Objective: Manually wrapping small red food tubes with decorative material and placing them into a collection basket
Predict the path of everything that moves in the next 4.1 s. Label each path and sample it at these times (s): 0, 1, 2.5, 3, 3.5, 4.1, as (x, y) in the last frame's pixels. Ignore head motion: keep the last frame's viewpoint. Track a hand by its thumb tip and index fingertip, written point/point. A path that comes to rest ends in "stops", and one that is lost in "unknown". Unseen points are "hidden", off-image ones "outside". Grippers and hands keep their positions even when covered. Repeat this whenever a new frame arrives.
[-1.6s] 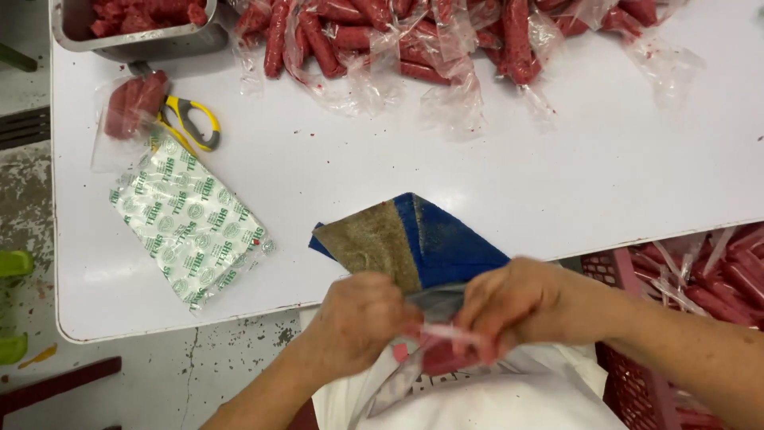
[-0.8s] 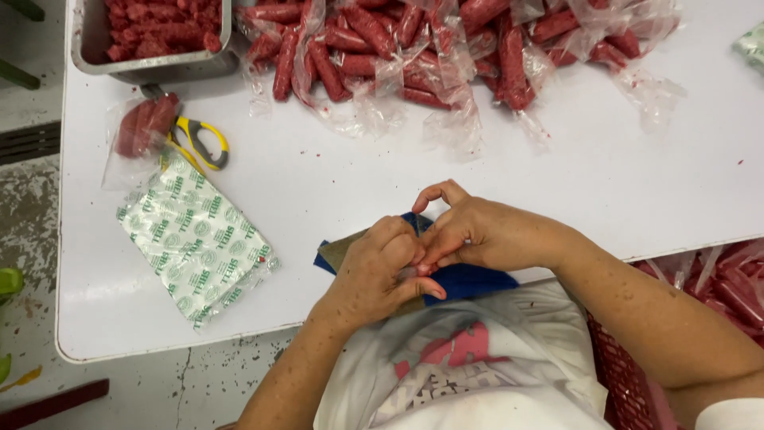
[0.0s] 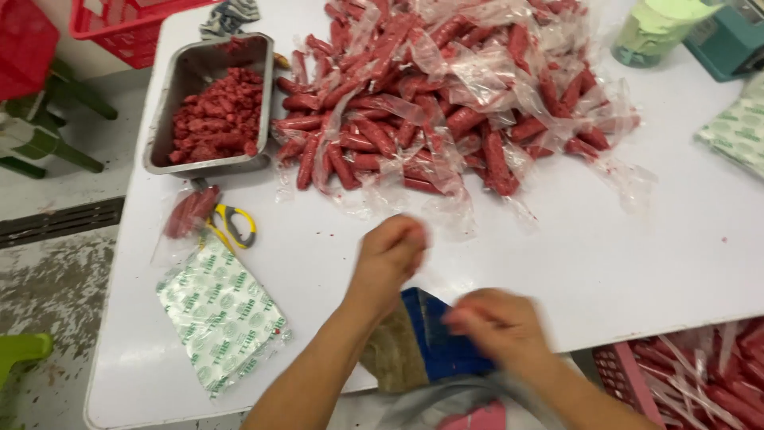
red sausage in plastic: hidden (429, 297) (392, 338) (342, 304) (273, 332) (402, 315)
left hand: (410, 235)/(415, 236) (423, 245)/(442, 254) (404, 352)/(405, 337) (343, 345)/(350, 294) (288, 306)/(274, 308) (315, 367)/(372, 357)
right hand: (477, 319)/(468, 328) (437, 278)/(418, 273) (400, 337)/(386, 323) (316, 300)/(316, 286) (264, 174)/(210, 162) (403, 320)/(405, 323)

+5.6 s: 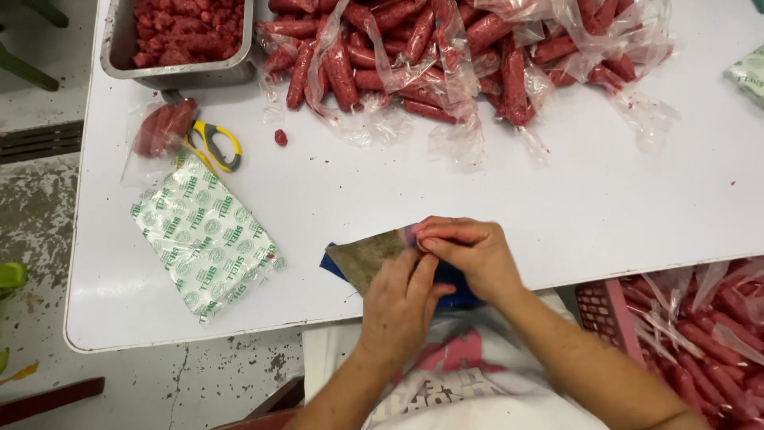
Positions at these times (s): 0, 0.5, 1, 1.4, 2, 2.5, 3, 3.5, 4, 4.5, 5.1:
blue and tan cloth: (380, 257) (380, 257) (380, 257) (380, 257) (380, 257) (380, 257) (380, 257) (380, 257) (380, 257) (380, 257) (438, 245)
red sausage in plastic: (420, 242) (414, 264) hidden hidden hidden hidden hidden hidden hidden hidden hidden
red sausage in plastic: (341, 81) (341, 81) (368, 103) (441, 217) (429, 267) (410, 296) (430, 274) (428, 248) (438, 271) hidden hidden
left hand: (448, 282)/(429, 253) (406, 221)/(405, 217) (375, 118)/(371, 118) (447, 216)/(456, 185) (411, 322)/(430, 346) (441, 286)/(458, 289) (455, 308)/(430, 257) (459, 297)/(439, 265) (400, 208)/(409, 208) (436, 210)/(444, 178) (477, 69)/(465, 71)
right hand: (426, 249)/(422, 241) (426, 257)/(415, 264) (570, 251)/(548, 241) (422, 233)/(416, 258) (424, 317)/(414, 311) (445, 278)/(436, 280) (439, 281)/(427, 288) (428, 250)/(430, 234) (445, 267)/(433, 270) unknown

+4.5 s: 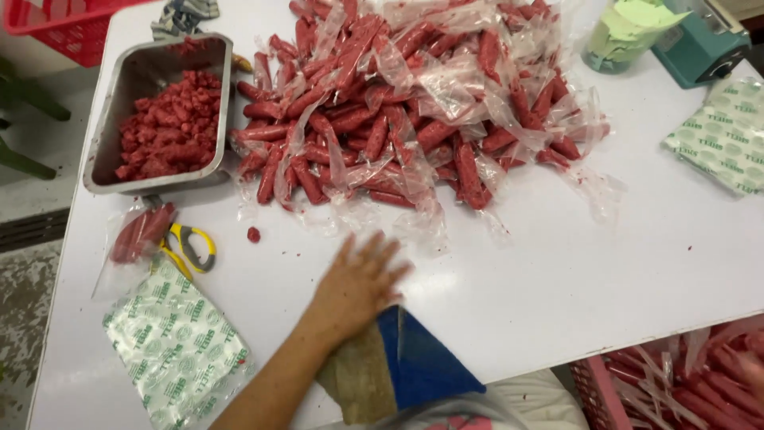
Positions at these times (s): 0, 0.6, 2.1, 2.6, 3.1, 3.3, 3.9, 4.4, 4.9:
blue and tan cloth: (394, 368) (400, 348) (376, 290) stops
red sausage in plastic: hidden (381, 199) outside (418, 373) (413, 374) (419, 395) (409, 350) (441, 405) hidden
red sausage in plastic: (392, 199) (392, 199) (392, 199) (392, 199) (392, 199) (392, 199) (392, 199) (392, 199) (485, 258)
left hand: (406, 293)/(413, 258) (416, 180)/(407, 180) (395, 422)/outside (409, 365)/(405, 361) (434, 388)/(407, 366) (432, 396)/(408, 381) (411, 354)/(410, 339) (443, 384)/(436, 396) (488, 263)/(503, 265)

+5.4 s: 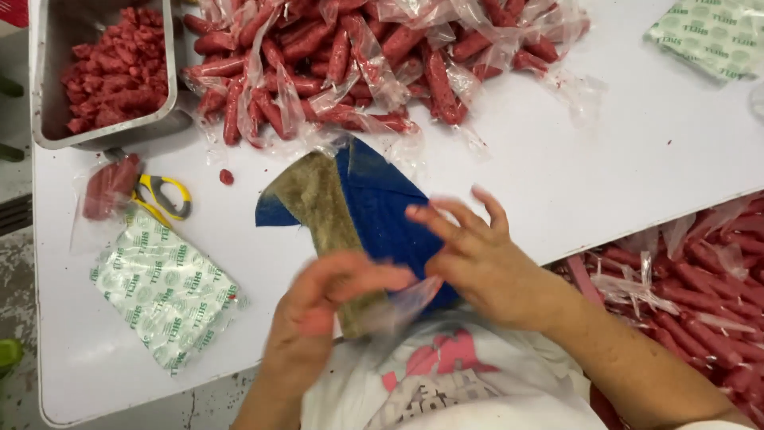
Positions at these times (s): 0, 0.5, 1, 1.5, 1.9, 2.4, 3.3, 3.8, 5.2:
red sausage in plastic: (420, 293) (452, 392) (383, 248) (399, 280) (397, 249) hidden hidden hidden hidden
red sausage in plastic: (531, 62) (531, 62) (531, 62) (531, 62) (531, 62) (531, 62) (443, 228) (408, 289) (398, 272)
left hand: (358, 300)/(404, 292) (418, 369)/(408, 376) (408, 277)/(411, 297) (419, 304)/(393, 279) (393, 260)/(373, 239) (552, 113)/(589, 93) (434, 201)/(436, 225) (393, 356)/(397, 374) (398, 304)/(378, 283)
right hand: (440, 271)/(434, 282) (453, 398)/(457, 403) (401, 259)/(396, 261) (406, 286)/(395, 294) (396, 263)/(410, 248) (652, 274)/(645, 240) (451, 232)/(446, 254) (408, 345)/(400, 347) (386, 279)/(392, 268)

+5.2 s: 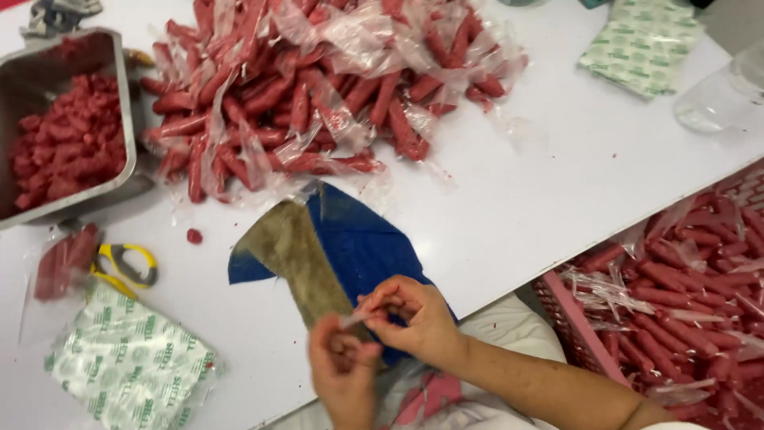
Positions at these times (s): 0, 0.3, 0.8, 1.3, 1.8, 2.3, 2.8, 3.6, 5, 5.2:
red sausage in plastic: (380, 311) (382, 328) hidden hidden hidden hidden hidden hidden hidden hidden
red sausage in plastic: (384, 99) (384, 99) (407, 90) (397, 289) (366, 325) (355, 343) (367, 341) (401, 326) hidden hidden
red sausage in plastic: (405, 130) (405, 130) (405, 130) (405, 130) (405, 130) (405, 130) (405, 130) (405, 130) (395, 362) (384, 320)
left hand: (383, 346)/(360, 327) (373, 317)/(386, 314) (411, 118)/(392, 121) (374, 250)/(394, 287) (376, 397)/(384, 408) (400, 346)/(417, 375) (408, 364)/(376, 317) (396, 308)/(407, 315) outside (341, 404)/(365, 396)
right hand: (367, 322)/(372, 309) (392, 329)/(375, 315) (549, 258)/(531, 230) (390, 275)/(384, 285) (378, 378)/(365, 381) (393, 320)/(389, 312) (382, 341)/(375, 351) (404, 318)/(390, 305) (397, 333)/(400, 339) (392, 365)/(372, 376)

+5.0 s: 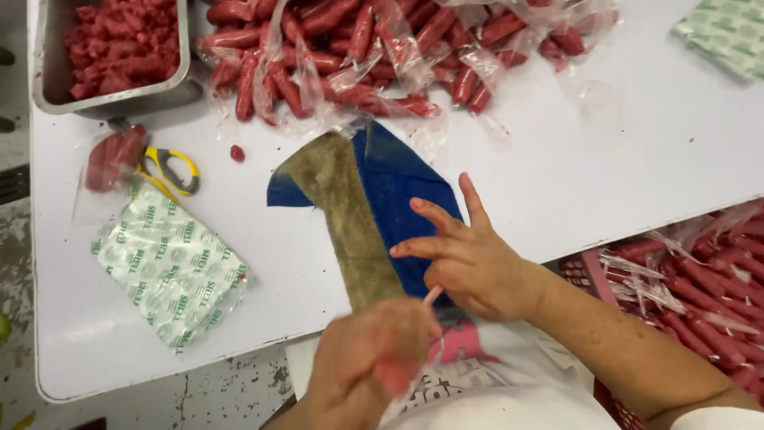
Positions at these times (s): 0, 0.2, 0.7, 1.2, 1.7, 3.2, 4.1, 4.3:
red sausage in plastic: (432, 296) (414, 266) (408, 371) (414, 284) (411, 250) hidden hidden hidden
red sausage in plastic: (466, 81) (466, 81) (466, 81) (466, 81) (466, 81) (457, 214) (410, 378) (395, 305)
left hand: (380, 350)/(389, 354) (362, 334)/(384, 333) (398, 328)/(419, 327) (393, 279)/(393, 278) (434, 289)/(408, 268) (465, 176)/(465, 198) (403, 346)/(410, 348) (441, 306)/(444, 329)
right hand: (435, 272)/(434, 280) (416, 308)/(394, 315) (444, 340)/(442, 345) (423, 280)/(419, 289) (408, 257)/(406, 250) (442, 219)/(431, 228) (448, 370)/(443, 370) (433, 283)/(427, 274)

